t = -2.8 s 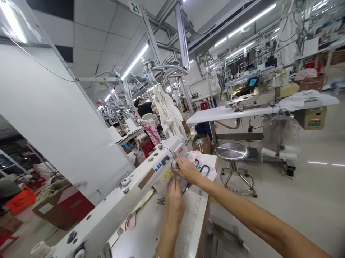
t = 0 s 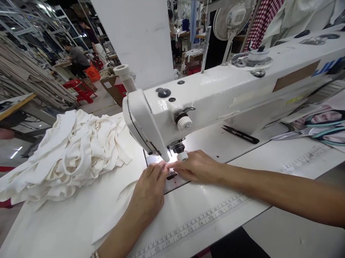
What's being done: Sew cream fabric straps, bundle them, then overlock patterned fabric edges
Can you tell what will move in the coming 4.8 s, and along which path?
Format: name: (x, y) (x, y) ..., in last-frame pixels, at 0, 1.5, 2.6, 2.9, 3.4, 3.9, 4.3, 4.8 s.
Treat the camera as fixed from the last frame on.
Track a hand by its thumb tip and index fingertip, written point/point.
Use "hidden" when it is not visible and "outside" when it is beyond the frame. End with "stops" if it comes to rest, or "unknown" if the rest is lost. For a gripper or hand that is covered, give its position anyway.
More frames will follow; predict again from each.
cream fabric strap: (127, 197) (127, 195) (124, 186) (124, 185) (123, 184) (122, 187) (121, 186) (119, 188)
left hand: (160, 178)/(173, 166) (163, 172)/(171, 170) (159, 172)/(169, 169) (156, 169)/(168, 167) (153, 167)/(165, 162) (152, 168)/(166, 161) (151, 168)/(165, 161) (148, 166)/(156, 160)
right hand: (176, 165)/(171, 167) (181, 169)/(173, 172) (180, 167)/(178, 169) (181, 164)/(176, 167) (179, 166)/(175, 166) stops

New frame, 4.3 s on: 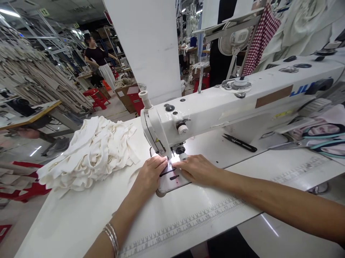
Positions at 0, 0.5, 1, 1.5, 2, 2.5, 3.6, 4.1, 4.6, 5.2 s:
cream fabric strap: (133, 179) (131, 180) (149, 196) (200, 241) outside outside outside outside outside outside
left hand: (157, 168)/(170, 163) (155, 166)/(161, 162) unknown
right hand: (180, 167)/(175, 170) (183, 166)/(176, 169) (169, 204)/(165, 191) outside/(187, 255) outside/(201, 251) outside outside outside outside outside

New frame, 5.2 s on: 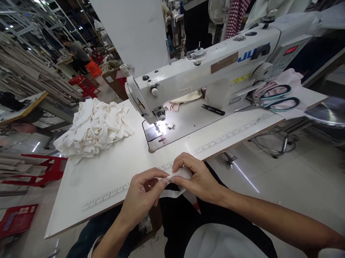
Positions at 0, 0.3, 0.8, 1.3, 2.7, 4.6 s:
cream fabric strap: (172, 179) (166, 172) (156, 140) (160, 138) (160, 147) (161, 148)
left hand: (170, 179)/(171, 180) (162, 166)/(163, 171) (149, 133)/(146, 135) (147, 137)/(155, 133) (145, 134)/(155, 134) (154, 153)/(156, 155)
right hand: (170, 178)/(174, 174) (169, 162)/(168, 165) (167, 140)/(169, 141) (168, 139)/(163, 142) (165, 140)/(159, 142) (165, 160)/(171, 163)

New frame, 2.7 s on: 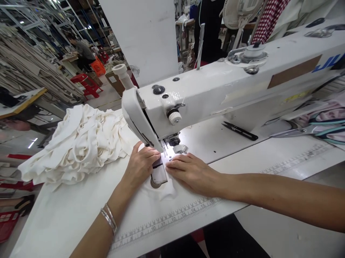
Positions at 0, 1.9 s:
left hand: (147, 158)/(162, 158) (161, 197)/(162, 199)
right hand: (175, 172)/(166, 172) (176, 210)/(185, 215)

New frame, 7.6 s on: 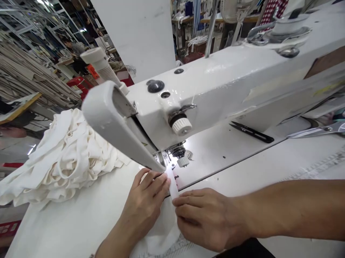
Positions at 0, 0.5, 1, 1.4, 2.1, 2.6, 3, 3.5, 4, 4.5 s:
cream fabric strap: (172, 197) (168, 206) (163, 216) outside (163, 218) (162, 233) outside outside outside outside
black thread snips: (252, 133) (252, 133) (252, 133) (252, 133) (252, 133) (245, 136) (252, 191) outside outside outside
left hand: (156, 186)/(172, 182) (155, 179)/(171, 173) (165, 244)/(166, 247) outside (124, 234)/(119, 219) outside/(202, 248) outside outside outside outside
right hand: (183, 215)/(191, 225) (180, 196)/(182, 206) (174, 209)/(174, 213) (210, 233)/(196, 241) (214, 162)/(212, 164) (267, 151)/(252, 146) (290, 217)/(255, 202) unknown

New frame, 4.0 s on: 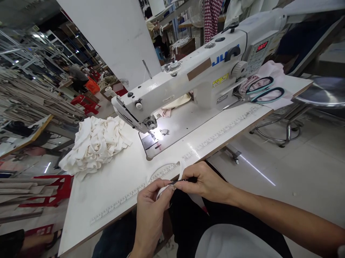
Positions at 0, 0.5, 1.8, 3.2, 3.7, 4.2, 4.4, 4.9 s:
cream fabric strap: (166, 186) (165, 187) (168, 175) (152, 172) (152, 172) (152, 172) (156, 170) (151, 168)
black thread snips: (183, 181) (184, 181) (179, 164) (171, 164) (175, 156) (178, 155) (178, 154) (176, 145)
left hand: (172, 184)/(170, 185) (172, 183)/(170, 184) (161, 177)/(160, 179) (159, 174)/(157, 176) (65, 238)/(61, 250) unknown
right hand: (174, 185)/(188, 191) (175, 189)/(189, 191) (175, 171)/(188, 180) (167, 166)/(168, 171) (172, 159)/(174, 164) (173, 156)/(175, 162) (173, 156)/(176, 161) (173, 147)/(174, 146)

